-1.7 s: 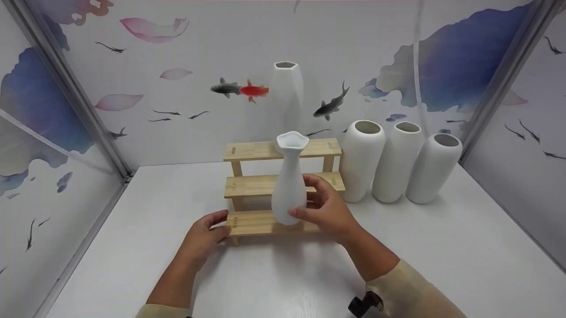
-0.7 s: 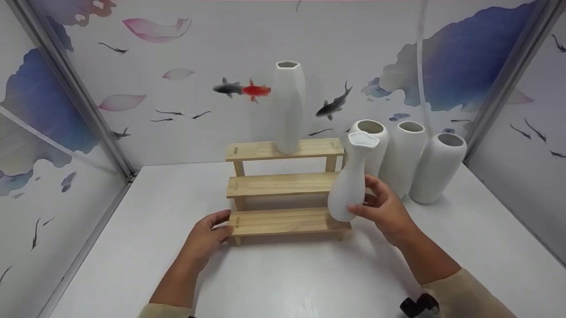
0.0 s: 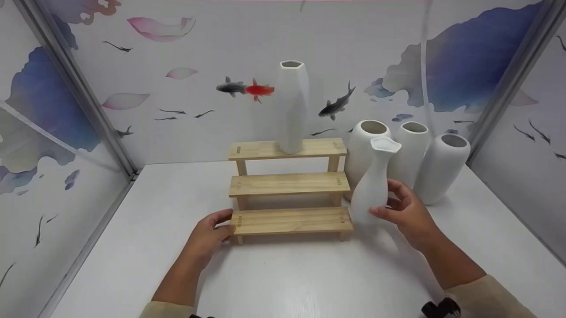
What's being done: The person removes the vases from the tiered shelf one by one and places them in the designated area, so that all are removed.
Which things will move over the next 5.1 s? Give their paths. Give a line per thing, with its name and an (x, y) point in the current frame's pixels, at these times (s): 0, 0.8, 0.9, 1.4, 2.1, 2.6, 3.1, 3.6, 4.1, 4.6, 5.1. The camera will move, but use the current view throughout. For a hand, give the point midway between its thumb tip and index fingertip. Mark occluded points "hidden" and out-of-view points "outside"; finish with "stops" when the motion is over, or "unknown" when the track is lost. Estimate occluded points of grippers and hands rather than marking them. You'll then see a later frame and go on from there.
white vase with narrow neck and flared rim: (372, 185) (386, 191) (386, 192) (389, 192) (390, 191) (389, 191) (388, 191) (390, 184) stops
right hand: (376, 195) (388, 202) (388, 202) (390, 201) (391, 201) (390, 201) (397, 196) (401, 190) (378, 194) (343, 176) (328, 149)

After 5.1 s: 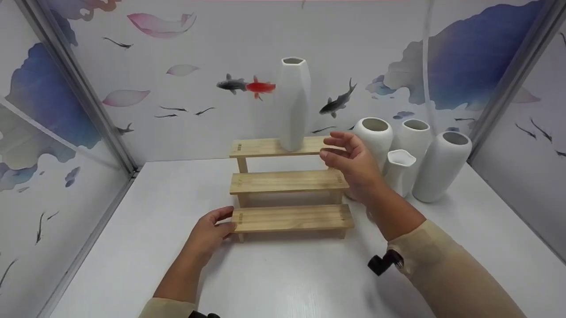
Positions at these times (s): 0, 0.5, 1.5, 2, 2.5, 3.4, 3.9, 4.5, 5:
tall white faceted vase with pentagonal mouth: (293, 104) (293, 104) (293, 104) (298, 108) (310, 130) (336, 168) (352, 179) (376, 192) (405, 194)
right hand: (329, 146) (316, 126) (299, 115) (303, 119) (315, 141) (339, 180) (355, 190) (379, 201) (407, 202)

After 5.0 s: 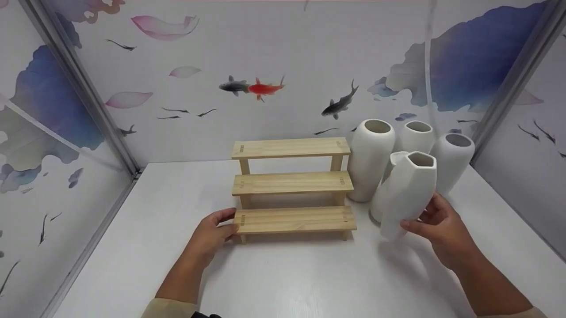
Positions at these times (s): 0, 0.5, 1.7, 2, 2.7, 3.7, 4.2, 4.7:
tall white faceted vase with pentagonal mouth: (408, 196) (434, 196) (433, 189) stops
right hand: (410, 204) (435, 205) (432, 197) (431, 195) (431, 193) (433, 195) (440, 195) (456, 188)

